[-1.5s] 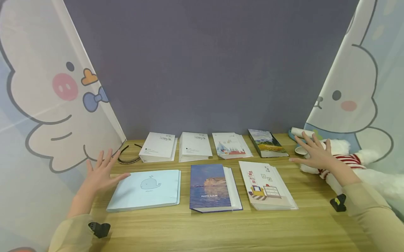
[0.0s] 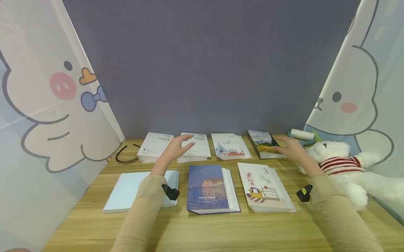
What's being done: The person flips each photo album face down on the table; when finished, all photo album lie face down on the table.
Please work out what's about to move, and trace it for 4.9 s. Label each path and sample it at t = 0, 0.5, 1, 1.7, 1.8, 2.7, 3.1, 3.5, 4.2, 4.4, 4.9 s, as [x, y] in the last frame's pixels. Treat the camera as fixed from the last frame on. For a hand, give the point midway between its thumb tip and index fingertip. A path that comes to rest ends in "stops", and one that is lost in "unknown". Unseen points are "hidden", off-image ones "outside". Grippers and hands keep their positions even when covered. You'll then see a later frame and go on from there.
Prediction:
green landscape painting photo album: [265, 143] [265, 143] [265, 143] [265, 143] [265, 143] [263, 144] [262, 139] [259, 139] [258, 138] [258, 138] [263, 138]
left hand: [193, 140] [220, 137] [242, 139] [254, 150] [255, 150] [257, 155] [255, 146] [254, 147] [253, 145] [255, 143] [263, 147]
right hand: [277, 143] [272, 144] [269, 150] [266, 151] [266, 152] [266, 154] [266, 148] [265, 147] [263, 139] [264, 136] [273, 136]

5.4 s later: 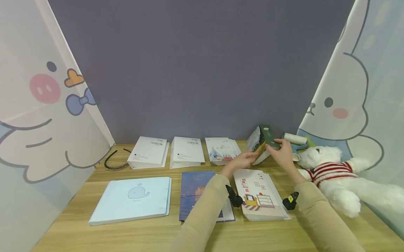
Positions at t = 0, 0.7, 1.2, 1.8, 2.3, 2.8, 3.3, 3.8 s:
left hand: [260, 157] [257, 163] [258, 166] [253, 156] [239, 148] [221, 148] [214, 152] [212, 157]
right hand: [274, 143] [283, 148] [271, 158] [269, 153] [251, 143] [236, 145] [231, 151] [230, 158]

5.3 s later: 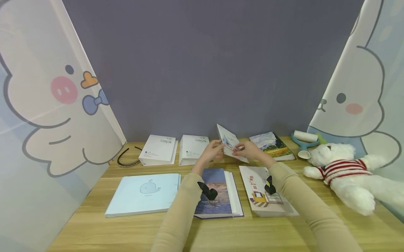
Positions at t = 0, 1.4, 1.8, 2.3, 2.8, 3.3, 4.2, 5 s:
left hand: [223, 143] [221, 141] [223, 138] [223, 146] [223, 152] [224, 156] stops
right hand: [235, 152] [228, 142] [231, 136] [234, 134] [237, 136] [244, 142] [249, 150] [248, 155]

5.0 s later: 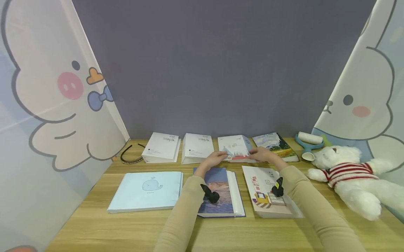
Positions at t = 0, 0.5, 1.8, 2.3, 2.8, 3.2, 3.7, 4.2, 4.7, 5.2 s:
left hand: [228, 155] [222, 148] [181, 149] [182, 157] [182, 157] [182, 156] [177, 150] [177, 148] stops
right hand: [251, 156] [249, 147] [205, 147] [202, 152] [203, 157] [202, 157] [198, 156] [196, 154] [193, 150] [191, 147]

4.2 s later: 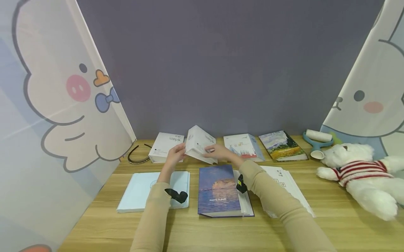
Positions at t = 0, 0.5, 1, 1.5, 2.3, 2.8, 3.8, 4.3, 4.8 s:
left hand: [183, 147] [184, 145] [183, 145] [184, 144] [188, 140] [196, 145] [197, 150] [197, 153] [190, 158]
right hand: [203, 154] [199, 149] [198, 146] [197, 144] [199, 139] [204, 138] [209, 136] [212, 140] [213, 146]

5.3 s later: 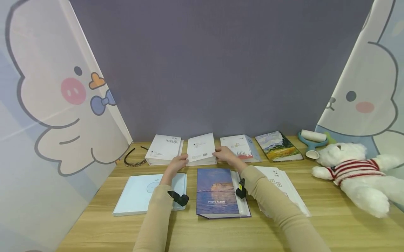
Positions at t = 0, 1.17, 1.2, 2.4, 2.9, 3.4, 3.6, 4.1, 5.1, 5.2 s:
left hand: [186, 160] [182, 154] [182, 153] [146, 152] [142, 157] [143, 159] [143, 160] [143, 162] [144, 149] [142, 147]
right hand: [213, 154] [211, 147] [211, 146] [174, 150] [169, 156] [169, 164] [170, 164] [171, 165] [159, 161] [159, 157]

